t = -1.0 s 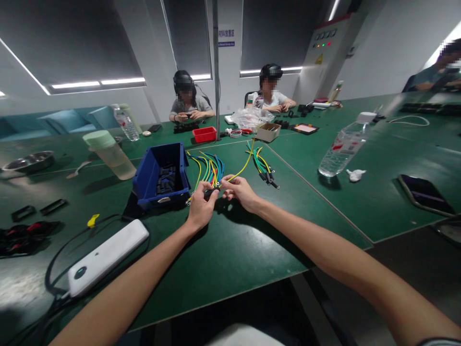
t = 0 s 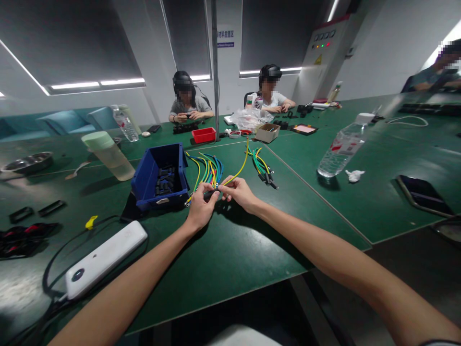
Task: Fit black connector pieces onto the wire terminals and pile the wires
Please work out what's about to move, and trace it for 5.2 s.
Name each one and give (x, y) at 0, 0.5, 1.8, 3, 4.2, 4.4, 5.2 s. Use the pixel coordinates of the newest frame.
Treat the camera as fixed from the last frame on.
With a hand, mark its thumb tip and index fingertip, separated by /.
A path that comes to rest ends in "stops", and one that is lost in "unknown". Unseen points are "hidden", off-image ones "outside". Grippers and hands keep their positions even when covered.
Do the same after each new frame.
black connector sleeve: (210, 193) (220, 184) (219, 187) stops
left hand: (218, 194)/(214, 191) (215, 190)/(214, 185) (212, 190)/(216, 187) (216, 193)/(219, 187) stops
right hand: (218, 188)/(221, 189) (226, 178)/(229, 179) (225, 179)/(228, 180) (223, 182)/(227, 176) (224, 181)/(228, 172) stops

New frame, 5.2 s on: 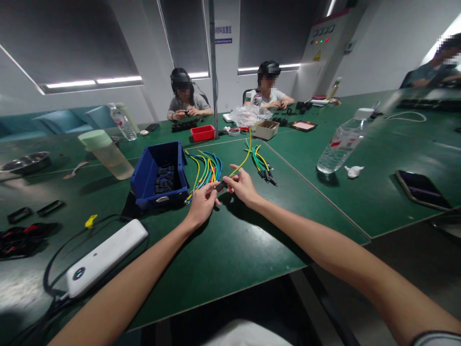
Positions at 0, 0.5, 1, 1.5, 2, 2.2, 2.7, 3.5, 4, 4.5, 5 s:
yellow-green wire: (244, 161) (243, 160) (242, 158) (238, 162) (239, 154) (243, 152) (254, 148) (256, 149) (256, 152) (255, 155) (255, 156)
black connector sleeve: (221, 185) (221, 185) (220, 188) (219, 187) (227, 182) (232, 181) (244, 173) (252, 174) hidden hidden hidden
left hand: (219, 191)/(221, 183) (222, 194)/(222, 184) (221, 195)/(222, 189) (220, 192)/(222, 190) (222, 194)/(225, 190) (218, 194)/(220, 189) (216, 197)/(217, 191) (215, 197)/(215, 195) (214, 197)/(214, 197) (214, 196)/(213, 196) (212, 194)/(213, 192)
right hand: (224, 178)/(229, 166) (225, 177)/(230, 169) (224, 180)/(228, 171) (222, 178)/(227, 168) (226, 176)/(227, 160) (231, 172)/(233, 156) (241, 166)/(244, 157) (250, 169)/(253, 167) (258, 169)/(260, 168) (263, 170)/(261, 169) (263, 169)/(260, 169)

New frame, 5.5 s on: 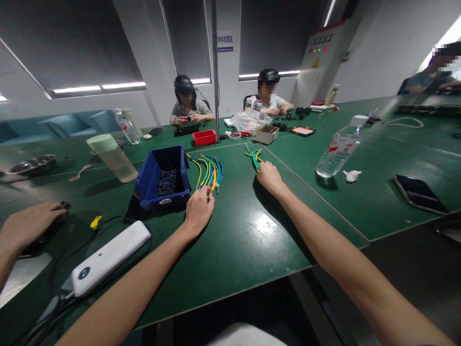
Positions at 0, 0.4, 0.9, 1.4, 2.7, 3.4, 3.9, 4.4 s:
yellow wire with ring terminal: (215, 173) (216, 173) (217, 172) (223, 176) (231, 172) stops
left hand: (212, 196)/(216, 193) (215, 197)/(219, 194) (216, 197)/(220, 193) (222, 202)/(225, 200) (187, 172)/(190, 166) (172, 163)/(176, 161) (169, 176)/(174, 172) (175, 187)/(175, 185)
right hand: (262, 172)/(260, 171) (252, 166)/(255, 165) (236, 174)/(237, 177) (224, 182)/(224, 192) (227, 180)/(229, 181) stops

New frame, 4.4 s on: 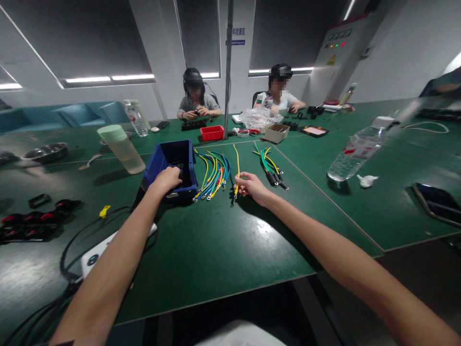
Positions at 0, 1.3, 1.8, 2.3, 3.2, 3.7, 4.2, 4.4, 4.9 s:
yellow wire with ring terminal: (238, 170) (241, 167) (243, 164) (245, 163) (248, 172) stops
black connector sleeve: hidden (181, 166) (210, 188) (216, 197) (212, 197) stops
left hand: (182, 182)/(182, 180) (181, 166)/(183, 162) (215, 190)/(215, 187) (221, 201)/(221, 196) (217, 199)/(218, 196) stops
right hand: (235, 178)/(237, 180) (233, 182)/(237, 176) (233, 181)/(237, 180) (233, 180)/(237, 179) (229, 184)/(235, 182) stops

